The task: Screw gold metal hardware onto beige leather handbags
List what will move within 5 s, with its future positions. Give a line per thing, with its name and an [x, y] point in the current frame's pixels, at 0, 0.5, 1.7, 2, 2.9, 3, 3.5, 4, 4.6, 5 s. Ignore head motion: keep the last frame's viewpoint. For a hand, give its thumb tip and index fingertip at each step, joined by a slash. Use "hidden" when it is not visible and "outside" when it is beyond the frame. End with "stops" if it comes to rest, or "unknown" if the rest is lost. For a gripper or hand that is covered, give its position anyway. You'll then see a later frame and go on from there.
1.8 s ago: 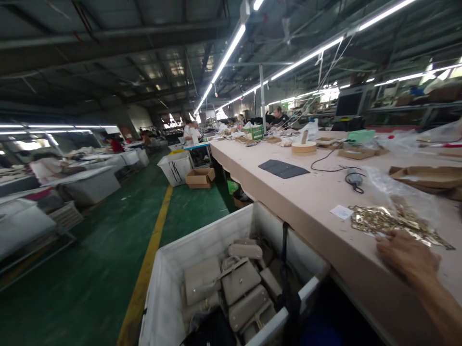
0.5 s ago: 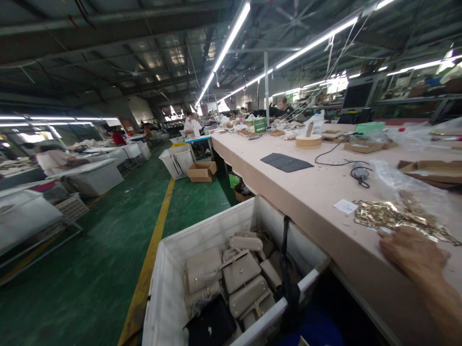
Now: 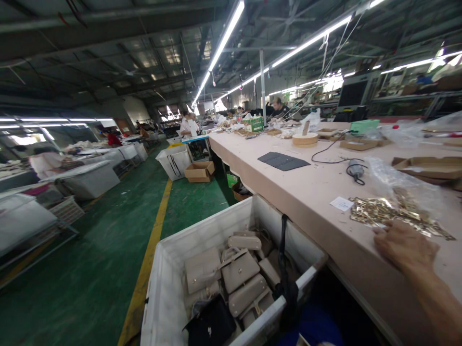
gold metal clasp plate: hidden [429, 265] outside outside outside outside outside outside outside outside
right hand: [378, 229]/[381, 231] [415, 264]/[427, 257] outside outside outside outside outside outside outside outside

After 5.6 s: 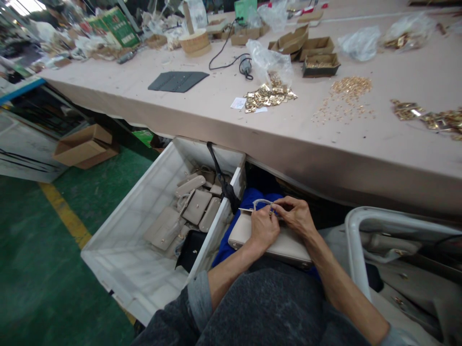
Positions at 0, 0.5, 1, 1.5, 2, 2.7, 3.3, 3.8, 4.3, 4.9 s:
beige leather handbag: [274, 241] [277, 241] [276, 240] [274, 240] [275, 241] [276, 240] [277, 230] [277, 228] [276, 230] [277, 225]
grey corded electric screwdriver: hidden hidden hidden hidden hidden hidden outside outside outside [428, 107]
right hand: [273, 205]/[273, 205] [276, 208]/[272, 206] [272, 205]/[269, 204] [272, 206]/[269, 205] [273, 207]/[269, 205] [280, 196]/[275, 198] outside outside unknown

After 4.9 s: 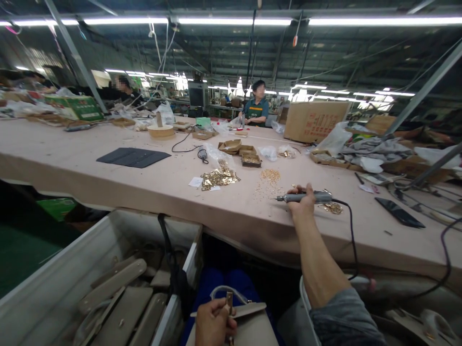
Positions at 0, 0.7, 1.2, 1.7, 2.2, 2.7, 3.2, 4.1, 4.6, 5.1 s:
beige leather handbag: [242, 328] [241, 320] [241, 316] [241, 316] [242, 319] [242, 321] [242, 323] outside outside outside
grey corded electric screwdriver: [306, 197] [305, 196] [304, 196] [306, 198] [306, 197] [305, 197] [307, 197] [291, 251] [256, 276] [249, 277]
right hand: [309, 182]/[304, 188] [308, 183]/[303, 189] [305, 182]/[303, 189] [307, 183]/[303, 190] [306, 183]/[303, 190] [307, 182]/[303, 190] [308, 182]/[304, 190] [283, 232]/[285, 241] [241, 265]/[245, 274] [232, 270]/[237, 279]

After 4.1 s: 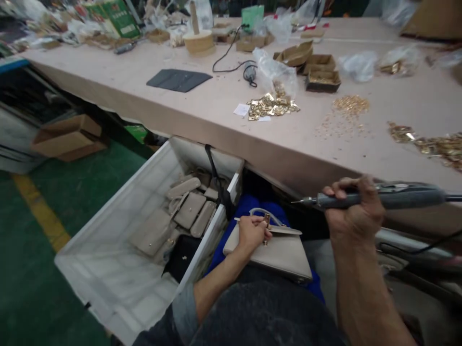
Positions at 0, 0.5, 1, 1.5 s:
grey corded electric screwdriver: [375, 198] [315, 209] [307, 209] [287, 211]
right hand: [365, 175]/[360, 186] [290, 197]/[293, 206] [278, 199]/[282, 208] [258, 211]/[267, 216]

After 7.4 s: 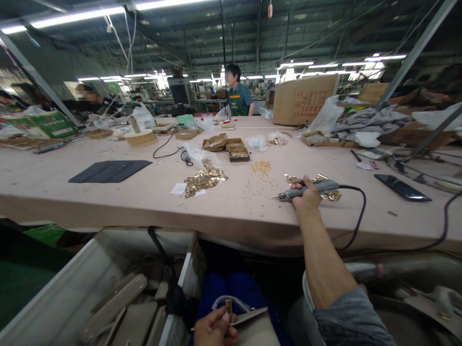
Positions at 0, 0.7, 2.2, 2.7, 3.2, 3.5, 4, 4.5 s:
beige leather handbag: [247, 332] [248, 334] outside outside stops
grey corded electric screwdriver: [310, 189] [308, 189] [314, 205] [266, 289] [258, 293] stops
left hand: [231, 309]/[234, 313] [232, 310]/[234, 313] [233, 311]/[236, 320] [232, 322]/[234, 322] [232, 322]/[233, 318] [234, 321]/[234, 318] stops
right hand: [306, 173]/[307, 181] [305, 171]/[304, 181] [311, 192]/[312, 199] [250, 278]/[260, 282] [242, 284]/[251, 289] [241, 285]/[249, 289] [245, 282]/[251, 289] [246, 282]/[253, 287]

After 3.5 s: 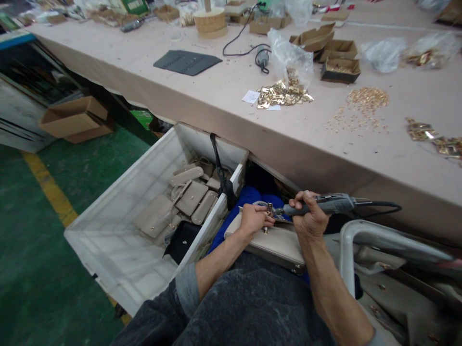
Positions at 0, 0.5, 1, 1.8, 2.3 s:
grey corded electric screwdriver: [320, 206] [321, 207] [321, 207] [317, 206] [298, 207]
right hand: [305, 193]/[309, 200] [308, 194]/[310, 201] [308, 194]/[310, 201] [301, 193]/[302, 200] [272, 205]/[277, 208]

